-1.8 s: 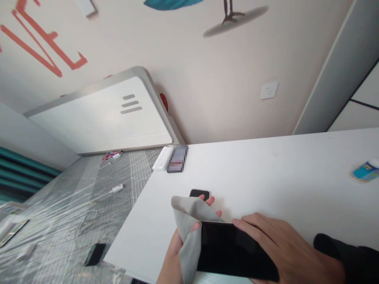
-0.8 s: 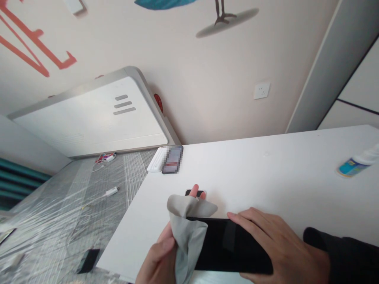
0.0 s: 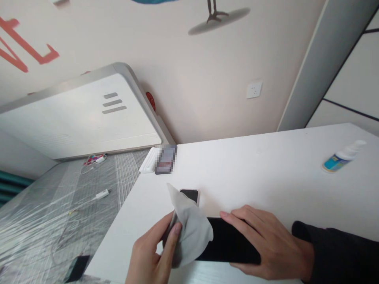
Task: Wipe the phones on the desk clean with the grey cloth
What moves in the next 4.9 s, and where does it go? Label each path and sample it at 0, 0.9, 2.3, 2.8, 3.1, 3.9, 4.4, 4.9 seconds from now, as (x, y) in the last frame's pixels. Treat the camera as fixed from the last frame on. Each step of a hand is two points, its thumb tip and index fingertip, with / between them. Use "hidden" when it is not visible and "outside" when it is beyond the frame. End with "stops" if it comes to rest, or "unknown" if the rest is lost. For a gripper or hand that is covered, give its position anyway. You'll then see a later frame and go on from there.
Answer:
grey cleaning cloth: (191, 227) (196, 226) (209, 219) (247, 226) (246, 221) (217, 202) (221, 203) (224, 198)
silver-backed phone: (220, 241) (223, 231) (199, 223) (197, 217) (194, 217) (224, 228) (228, 226) (230, 231)
left hand: (183, 226)/(183, 221) (190, 232)/(180, 201) (243, 225)/(235, 193) (237, 214)/(230, 185) (239, 213)/(228, 182) (218, 198)/(206, 175) (225, 206)/(211, 179) (223, 205)/(215, 179)
right hand: (234, 258)/(223, 214) (236, 248)/(226, 207) (244, 233)/(238, 211) (237, 236)/(235, 206) (239, 233)/(237, 200) (234, 240)/(234, 210) (234, 236)/(231, 207) (233, 243)/(231, 215)

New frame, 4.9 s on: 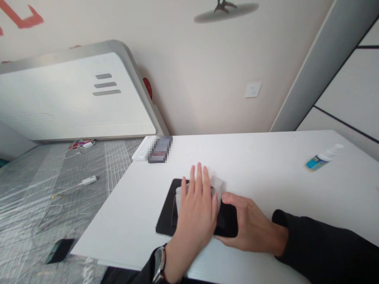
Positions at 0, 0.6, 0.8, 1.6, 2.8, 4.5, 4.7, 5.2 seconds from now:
grey cleaning cloth: (214, 188) (187, 182) (183, 192) (169, 199) (183, 206) (181, 187) (206, 208) (206, 232)
silver-backed phone: (218, 217) (212, 208) (208, 205) (208, 207) (225, 188) (218, 190) (219, 192) (206, 207)
left hand: (213, 194)/(208, 170) (184, 184)/(180, 168) (177, 186)/(183, 180) (159, 190)/(170, 171) (176, 195)/(178, 185) (183, 208)/(188, 202) (201, 216)/(207, 205) (186, 213)/(197, 197)
right hand: (219, 228)/(220, 202) (221, 222)/(226, 189) (221, 223)/(221, 190) (223, 235)/(211, 200) (249, 203)/(217, 204) (234, 216)/(216, 197) (221, 221)/(219, 186) (218, 223)/(215, 187)

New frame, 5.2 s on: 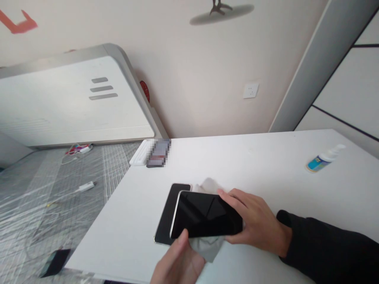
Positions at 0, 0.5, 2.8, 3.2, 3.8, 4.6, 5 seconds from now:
grey cleaning cloth: (207, 243) (185, 241) hidden hidden (212, 219) (244, 198) (211, 216)
silver-backed phone: (206, 215) (206, 217) (225, 208) (228, 212) (230, 211) (219, 203) (232, 207)
left hand: (185, 222)/(196, 205) (186, 212)/(193, 208) unknown
right hand: (220, 230)/(216, 192) (217, 228)/(217, 195) (230, 225)/(221, 196) (233, 240)/(216, 196) (234, 244)/(216, 198) (252, 223)/(238, 190) (250, 221)/(238, 189)

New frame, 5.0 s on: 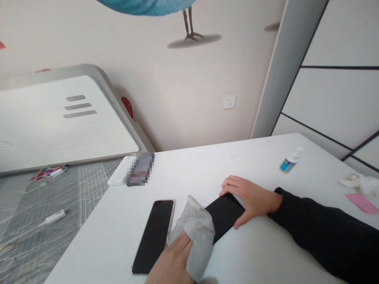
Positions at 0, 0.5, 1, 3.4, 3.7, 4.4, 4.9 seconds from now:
grey cleaning cloth: (195, 233) (225, 208) (197, 231) (203, 175) (208, 171) stops
silver-backed phone: (218, 219) (207, 214) (226, 211) (137, 241) stops
lilac phone: (154, 235) (154, 235) (154, 235) hidden hidden (186, 224) (184, 229)
clear phone case: (154, 235) (154, 235) (154, 235) hidden hidden (187, 224) (185, 229)
left hand: outside/(210, 241) (245, 255)/(234, 219) (199, 269)/(215, 240) unknown
right hand: (233, 232)/(221, 199) (231, 233)/(223, 201) (230, 231)/(223, 200) (195, 175)/(199, 166) (204, 192)/(198, 194) (211, 214)/(198, 213) (209, 220)/(198, 221)

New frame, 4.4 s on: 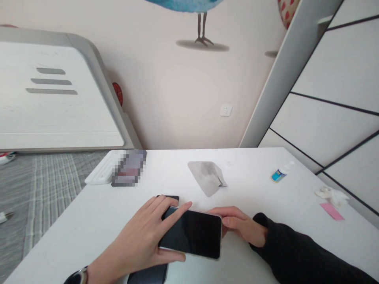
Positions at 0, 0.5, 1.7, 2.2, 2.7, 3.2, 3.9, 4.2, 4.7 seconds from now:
lilac phone: (191, 233) (190, 238) (186, 218) (189, 219) (190, 221) (192, 223) (190, 219) (182, 209) (165, 193)
clear phone case: (191, 233) (190, 238) (187, 219) (190, 220) (191, 222) (193, 224) (198, 238) (200, 228) (213, 241)
left hand: (180, 248)/(191, 205) (183, 257)/(192, 210) (181, 228)/(183, 194) (185, 230)/(184, 196) (184, 239)/(183, 197) (185, 240)/(185, 202) (187, 242)/(186, 201) (180, 230)/(177, 195) (155, 202)/(177, 212)
right hand: (219, 222)/(201, 220) (217, 227)/(202, 229) (217, 235)/(199, 206) (214, 232)/(199, 207) (219, 239)/(201, 210) (212, 236)/(199, 209) (213, 236)/(199, 210) (217, 230)/(203, 214) (219, 200)/(212, 200)

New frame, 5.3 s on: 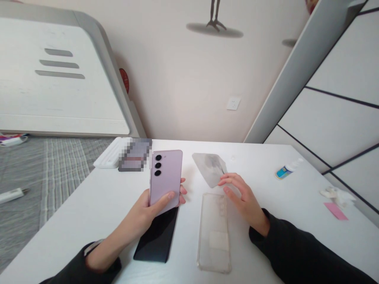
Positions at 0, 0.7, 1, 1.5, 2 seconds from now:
grey cleaning cloth: (210, 168) (217, 172) (241, 177) (215, 202) (212, 199)
lilac phone: (166, 181) (188, 207) (200, 222) (205, 222) (204, 227)
left hand: (175, 191)/(181, 187) (190, 220)/(190, 200) (201, 226)/(203, 215) (204, 241)/(202, 203) (198, 243)/(197, 205)
right hand: (225, 186)/(219, 186) (232, 174)/(231, 172) (252, 171)/(257, 172) (218, 201)/(211, 201) (213, 215)/(205, 210)

